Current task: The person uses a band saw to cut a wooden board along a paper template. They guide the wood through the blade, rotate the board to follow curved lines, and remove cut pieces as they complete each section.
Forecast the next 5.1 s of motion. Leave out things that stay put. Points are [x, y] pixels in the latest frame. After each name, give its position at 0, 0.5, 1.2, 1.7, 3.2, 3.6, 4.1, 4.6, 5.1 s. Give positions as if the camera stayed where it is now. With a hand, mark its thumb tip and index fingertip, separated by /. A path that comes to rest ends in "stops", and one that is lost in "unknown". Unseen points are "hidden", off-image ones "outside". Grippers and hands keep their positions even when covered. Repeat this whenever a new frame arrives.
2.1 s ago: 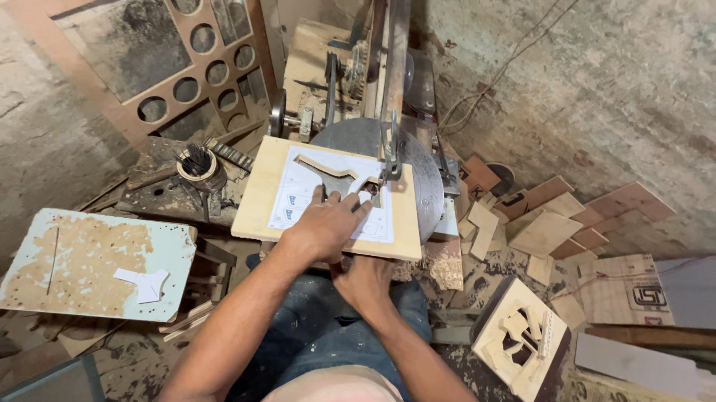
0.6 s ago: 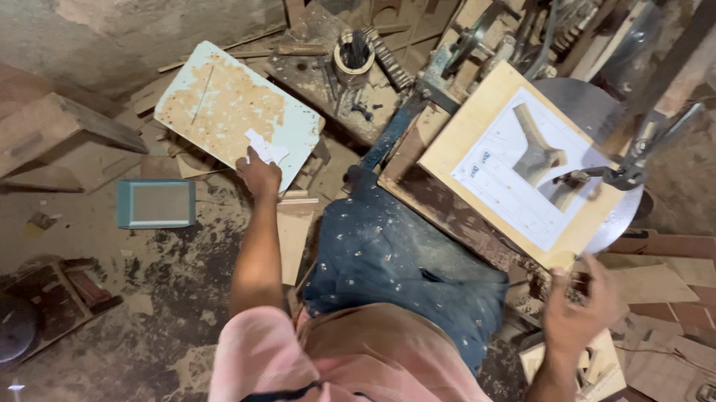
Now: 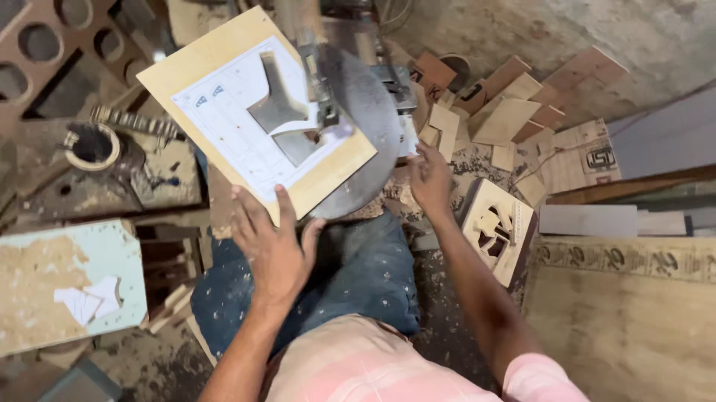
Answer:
wooden board with paper template: [257, 117] [293, 85] [312, 89] [323, 89] [324, 77] [327, 76] [330, 74] [345, 82] [366, 91]
left hand: [316, 221]/[281, 185] [322, 172]/[243, 135] [313, 169]/[253, 112] [330, 179]/[275, 131] [328, 163]/[279, 116] [326, 159]/[279, 112] [326, 161]/[280, 109] [317, 161]/[282, 101] [309, 159]/[295, 94]
right hand: [411, 156]/[420, 142] [393, 150]/[398, 122] [343, 143]/[340, 126] [340, 136]/[341, 121] [348, 128]/[349, 120] [346, 122]/[354, 124] [349, 129]/[351, 118] [343, 147]/[351, 136] [336, 150]/[343, 124]

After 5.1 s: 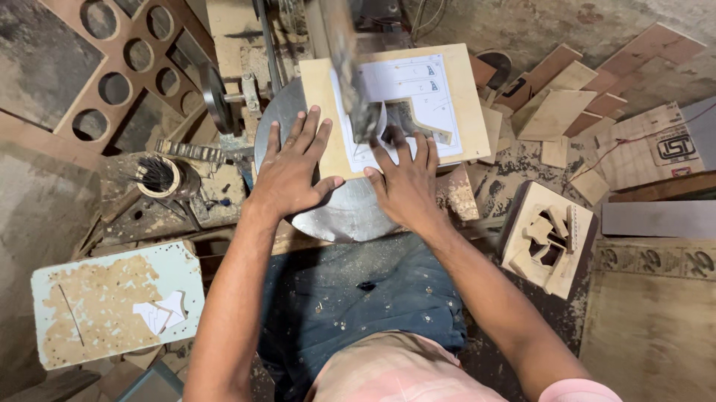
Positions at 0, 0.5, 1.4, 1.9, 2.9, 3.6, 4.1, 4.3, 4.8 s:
wooden board with paper template: [395, 111] [393, 109] [392, 106] [398, 112] [420, 177] [409, 200] [405, 197] [406, 195] [406, 201]
left hand: [342, 183]/[327, 121] [343, 178]/[326, 116] [361, 196]/[334, 163] [363, 195]/[333, 162] [349, 169]/[336, 135] [341, 165]/[338, 129] stops
right hand: [368, 171]/[375, 144] [368, 166]/[374, 137] [405, 80]/[423, 35] [420, 87]/[435, 48] [466, 192]/[483, 142] [448, 225]/[476, 189] [445, 222]/[475, 187] [444, 219]/[473, 184] [442, 228]/[472, 190]

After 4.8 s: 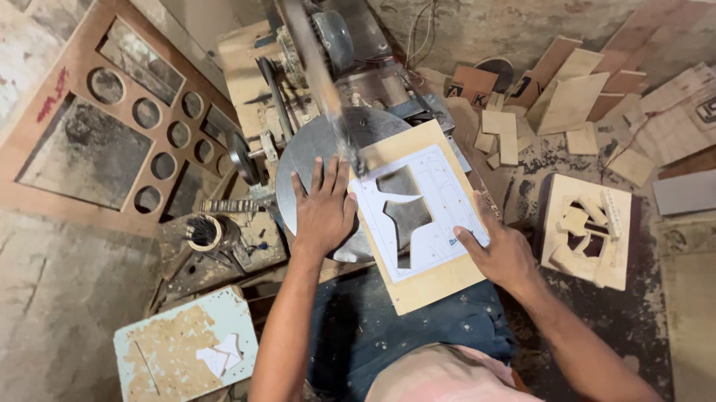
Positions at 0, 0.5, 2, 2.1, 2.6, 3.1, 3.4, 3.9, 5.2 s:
wooden board with paper template: [418, 213] [426, 195] [360, 138] [360, 143] [368, 150] [377, 158] [409, 194] [379, 230] [376, 224]
left hand: [350, 194]/[342, 160] [357, 203]/[337, 167] [396, 246]/[357, 213] [401, 251]/[362, 219] [399, 266]/[363, 234] [374, 262]/[351, 235] [341, 225]/[318, 203] [345, 189]/[327, 159] [350, 194]/[336, 168]
right hand: [458, 233]/[481, 192] [465, 193]/[472, 155] [381, 171]/[366, 147] [387, 175]/[371, 156] [437, 170]/[440, 144] [456, 137]/[451, 126] [464, 254]/[452, 259] [338, 91]/[322, 92] [321, 122]/[322, 86]

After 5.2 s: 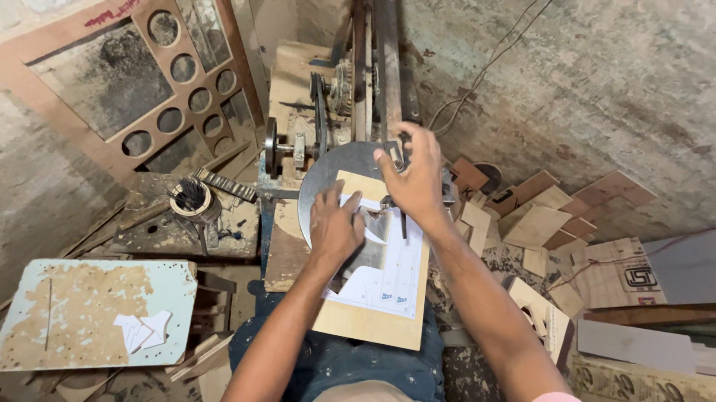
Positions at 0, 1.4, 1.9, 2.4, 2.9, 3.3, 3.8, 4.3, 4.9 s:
wooden board with paper template: [375, 257] [383, 243] [379, 245] [379, 245] [379, 245] [383, 246] [384, 248] [384, 247] [371, 211]
left hand: [360, 221]/[358, 195] [382, 218]/[375, 214] [290, 107]/[275, 115] [274, 143]/[268, 134] [347, 188]/[345, 178] [391, 212]/[388, 212] [386, 235]/[381, 212] [333, 239]/[324, 215] [371, 213]/[368, 203]
right hand: [381, 152]/[396, 126] [377, 151]/[421, 114] [383, 169]/[399, 151] [381, 161]/[403, 140] [383, 153]/[402, 134] [384, 147]/[416, 119] [396, 169]/[417, 146] [446, 221]/[462, 206] [420, 224]/[406, 230]

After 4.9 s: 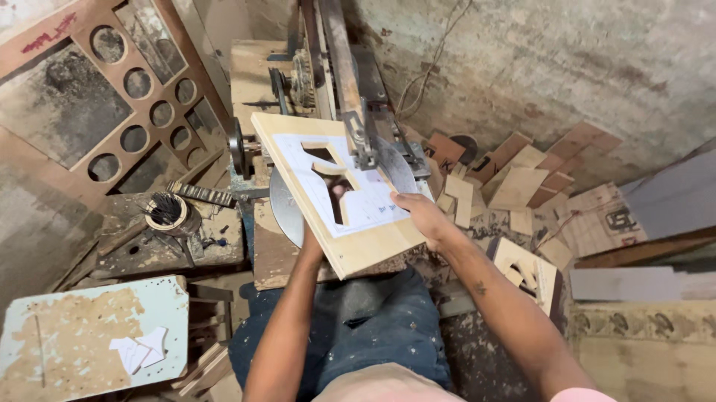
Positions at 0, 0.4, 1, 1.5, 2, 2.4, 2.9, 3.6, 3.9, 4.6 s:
wooden board with paper template: [341, 190] [339, 158] [352, 156] [349, 177] [345, 191] [337, 205] [340, 215] [345, 183] [352, 168] [369, 153]
left hand: [342, 192]/[338, 183] [345, 184]/[348, 175] [349, 180]/[347, 174] [344, 178]/[347, 173] [354, 184]/[352, 175] [247, 188]/[237, 171] [360, 143]/[357, 152] [391, 131]/[371, 110] [277, 147]/[272, 137] [354, 184]/[357, 174]
right hand: [392, 195]/[381, 204] [369, 190]/[356, 206] [382, 179]/[366, 209] [377, 185]/[383, 196] [388, 201]/[380, 191] [390, 185]/[380, 199] [388, 194]/[381, 201] [385, 184]/[376, 198] [388, 186]/[383, 201] [402, 172]/[384, 211]

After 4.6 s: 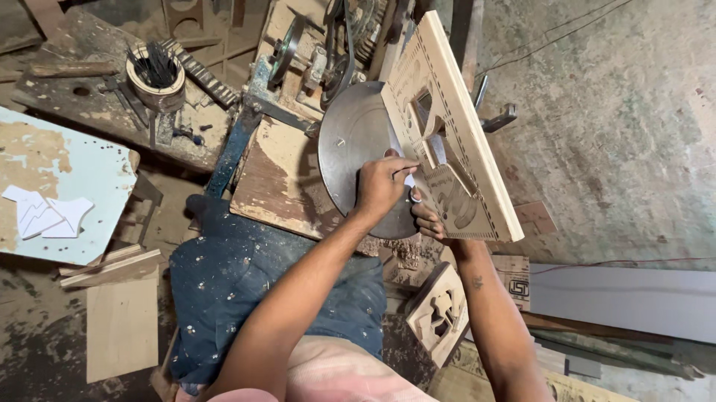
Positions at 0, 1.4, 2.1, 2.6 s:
wooden board with paper template: [447, 140] [365, 163] [353, 162] [357, 170]
left hand: [415, 160]/[425, 152] [357, 178]/[325, 134] [407, 160]/[408, 137] [407, 167]/[414, 137]
right hand: [456, 173]/[420, 199] [412, 187]/[422, 177] [455, 205]/[453, 188] [442, 79]/[446, 94]

